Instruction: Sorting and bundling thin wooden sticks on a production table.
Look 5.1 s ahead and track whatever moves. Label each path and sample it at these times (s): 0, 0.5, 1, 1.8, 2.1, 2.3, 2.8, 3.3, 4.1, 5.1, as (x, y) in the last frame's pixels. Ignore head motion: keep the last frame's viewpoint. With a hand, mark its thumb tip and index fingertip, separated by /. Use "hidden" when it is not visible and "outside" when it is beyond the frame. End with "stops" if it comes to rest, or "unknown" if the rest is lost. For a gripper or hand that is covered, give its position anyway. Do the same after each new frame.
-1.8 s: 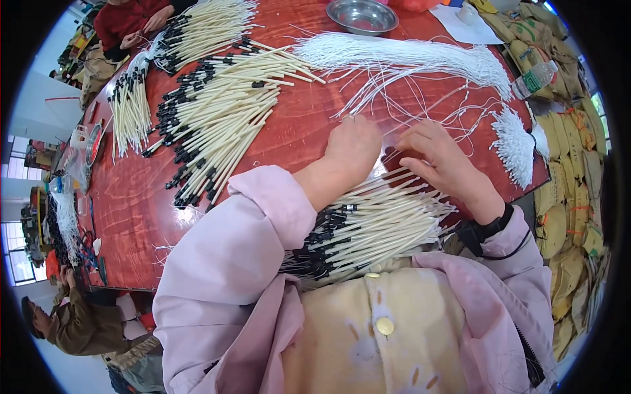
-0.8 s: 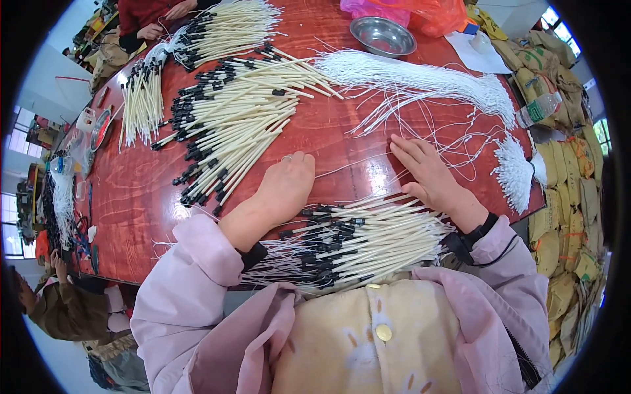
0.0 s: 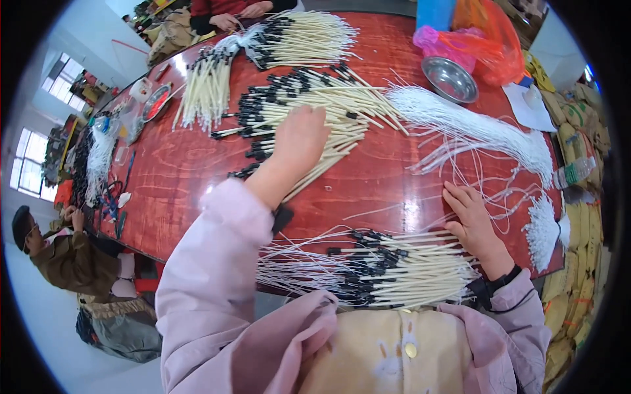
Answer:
cream stick with black tip: hidden hidden (278, 218) (291, 222) (294, 219) (304, 213) (340, 210) (372, 208) (433, 234) hidden
left hand: (326, 133)/(321, 126) (315, 108)/(314, 103) (303, 207)/(304, 203) (316, 215)/(317, 211) (319, 213)/(320, 209) (329, 208)/(330, 203) (408, 190)/(409, 186) (323, 210)/(322, 197) (189, 242)/(184, 236) (390, 228)/(389, 218)
right hand: (444, 227)/(448, 192) (442, 226)/(447, 193) (438, 227)/(447, 191) (435, 228)/(446, 192) (435, 228)/(446, 192) (436, 234)/(447, 193) (429, 231)/(433, 190) (409, 209)/(402, 192) (461, 283)/(464, 275) (463, 211)/(458, 192)

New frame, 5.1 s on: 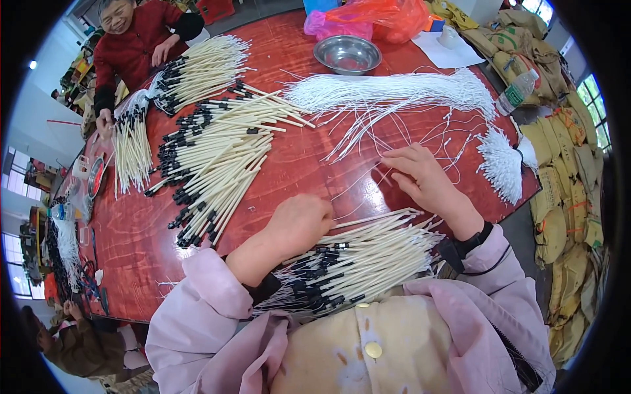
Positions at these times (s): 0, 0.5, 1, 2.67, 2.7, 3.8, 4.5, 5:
thin white string: (363, 177) (355, 174) (329, 188) (316, 195) (316, 195) (321, 192) (327, 189) hidden
cream stick with black tip: hidden hidden hidden (201, 242) (202, 249) (229, 246) (230, 240) (313, 189)
left hand: (327, 224)/(323, 214) (311, 199)/(308, 195) (268, 214)/(268, 210) (247, 220)/(250, 210) (245, 226)/(248, 217) (265, 228)/(269, 220) (267, 226)/(272, 218) (355, 183)/(358, 179)
right hand: (398, 179)/(385, 162) (395, 176)/(382, 157) (373, 202)/(365, 173) (374, 200)/(368, 174) (374, 200)/(368, 174) (367, 211)/(361, 173) (382, 214)/(373, 170) (375, 218)/(366, 177)

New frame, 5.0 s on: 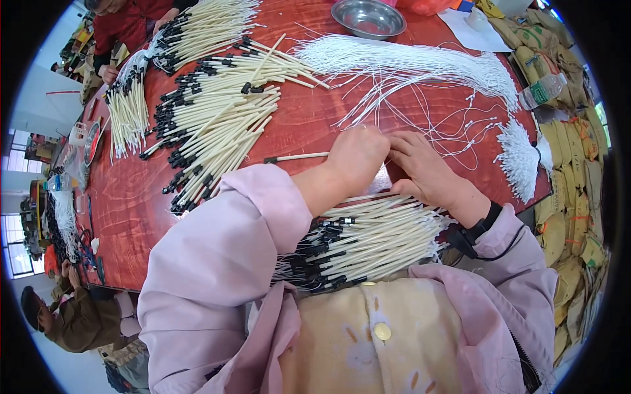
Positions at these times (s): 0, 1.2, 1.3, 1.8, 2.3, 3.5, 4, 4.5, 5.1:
cream stick with black tip: (323, 155) (330, 156) (332, 161) (366, 199) hidden hidden hidden hidden hidden
thin white string: hidden hidden hidden hidden hidden (347, 154) (324, 163) stops
cream stick with black tip: (265, 61) (265, 61) (265, 61) (265, 61) (265, 61) (265, 61) (265, 61) (266, 50) (202, 229)
left hand: (369, 154)/(373, 150) (284, 174)/(282, 168) (285, 177)/(286, 170) (144, 257)/(140, 253) (353, 184)/(350, 178) (285, 172)/(277, 176) (265, 92)/(251, 93) (260, 57)/(262, 55) (201, 229)/(202, 222)
right hand: (388, 194)/(382, 149) (360, 157)/(352, 144) (360, 158)/(357, 150) (414, 226)/(413, 213) (416, 186)/(408, 164) (393, 176)/(385, 137) (391, 181)/(389, 139) (390, 176)/(387, 139) (390, 173)/(388, 137)

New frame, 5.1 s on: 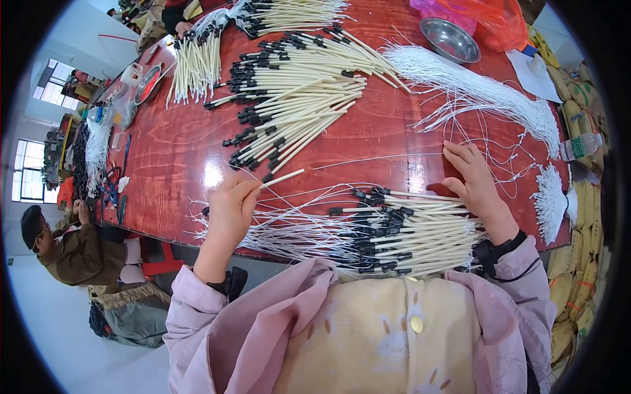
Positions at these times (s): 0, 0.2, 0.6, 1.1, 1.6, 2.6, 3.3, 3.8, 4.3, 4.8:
thin white string: (389, 156) (390, 154) (390, 155) (397, 154) (431, 151) hidden hidden hidden hidden hidden
cream stick with black tip: (256, 189) (259, 187) (261, 185) (288, 176) (368, 153) (368, 153) hidden hidden hidden hidden
thin white string: hidden hidden hidden hidden hidden hidden hidden (443, 163) (417, 156) (395, 160)
left hand: (255, 189)/(258, 182) (260, 188)/(261, 182) (262, 186)/(264, 179) (292, 176)/(295, 173) (349, 127)/(349, 124) (225, 200)/(223, 200) (433, 167)/(435, 160) (427, 149)/(422, 145) (345, 161)/(336, 164) (325, 161)/(321, 169)
right hand: (444, 182)/(448, 150) (443, 184)/(448, 150) (441, 185)/(447, 150) (441, 187)/(445, 150) (438, 177)/(441, 138) (455, 230)/(461, 221) (455, 211)/(460, 183) (466, 206)/(471, 180) (468, 180)/(473, 142) (455, 193)/(454, 157)

